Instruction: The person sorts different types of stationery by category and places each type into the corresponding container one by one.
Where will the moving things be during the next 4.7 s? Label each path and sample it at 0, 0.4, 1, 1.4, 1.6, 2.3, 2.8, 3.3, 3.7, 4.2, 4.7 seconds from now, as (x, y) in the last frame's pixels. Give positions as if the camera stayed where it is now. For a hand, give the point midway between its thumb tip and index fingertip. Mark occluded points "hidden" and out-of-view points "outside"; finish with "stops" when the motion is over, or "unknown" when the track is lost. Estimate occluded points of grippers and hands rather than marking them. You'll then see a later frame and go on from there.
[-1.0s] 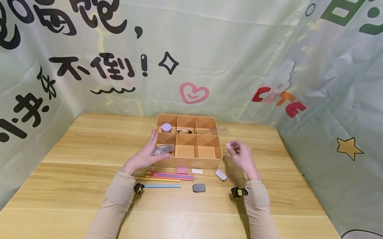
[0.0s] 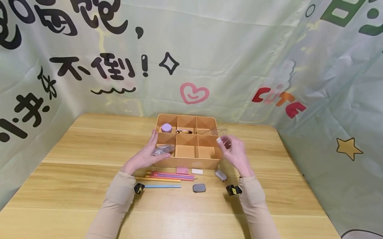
small white eraser: (219, 141) (210, 142) (205, 145) (204, 147) (204, 148) (204, 150) stops
right hand: (222, 141) (213, 143) (209, 147) (207, 149) (209, 150) (206, 147) (215, 146) (225, 146) (228, 150) (228, 157) (225, 165)

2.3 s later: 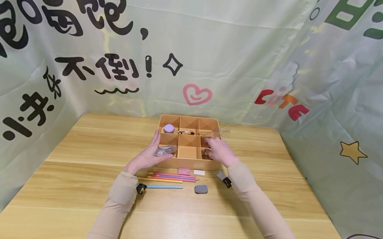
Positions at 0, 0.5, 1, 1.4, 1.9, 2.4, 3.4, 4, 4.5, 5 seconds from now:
right hand: (209, 148) (217, 147) (227, 147) (230, 152) (230, 159) (227, 167) (223, 177) stops

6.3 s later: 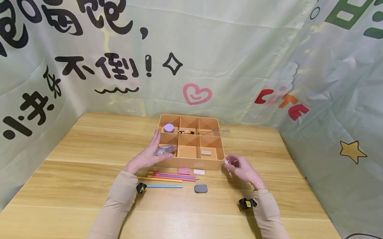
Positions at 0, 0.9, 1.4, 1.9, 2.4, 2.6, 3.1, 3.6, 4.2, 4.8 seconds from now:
thick white eraser with gray sides: (227, 163) (230, 146) (225, 139) (218, 137) (213, 139) (210, 139) (206, 144) (204, 147) hidden hidden
right hand: (229, 165) (232, 147) (228, 140) (220, 139) (214, 140) (213, 142) (209, 146) (209, 149) stops

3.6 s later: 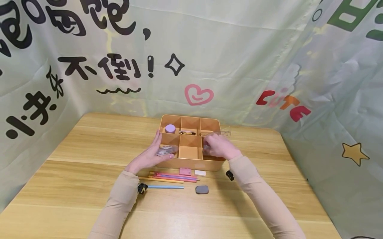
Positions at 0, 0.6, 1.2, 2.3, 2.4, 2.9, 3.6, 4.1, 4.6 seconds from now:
thick white eraser with gray sides: (206, 148) hidden hidden (207, 156) stops
right hand: (210, 150) (210, 150) (211, 152) (208, 148) (209, 150) (212, 160) (207, 182) (203, 189) (202, 190)

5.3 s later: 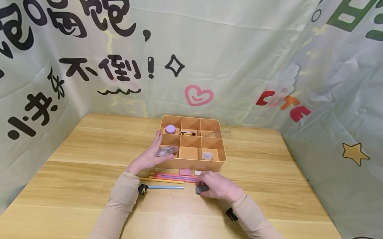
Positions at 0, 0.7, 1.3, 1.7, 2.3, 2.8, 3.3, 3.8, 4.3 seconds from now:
dark gray rounded eraser: (202, 189) (202, 189) (203, 187) (203, 183) (205, 177) (210, 166) (211, 157) (213, 147) (210, 148)
right hand: (202, 193) (202, 193) (202, 191) (203, 188) (206, 180) (211, 169) (212, 159) (214, 151) (211, 150)

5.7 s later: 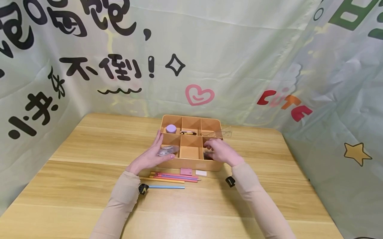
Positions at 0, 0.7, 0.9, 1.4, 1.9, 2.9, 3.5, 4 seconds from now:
right hand: (208, 152) (213, 155) (213, 157) (211, 163) (206, 172) (204, 178) stops

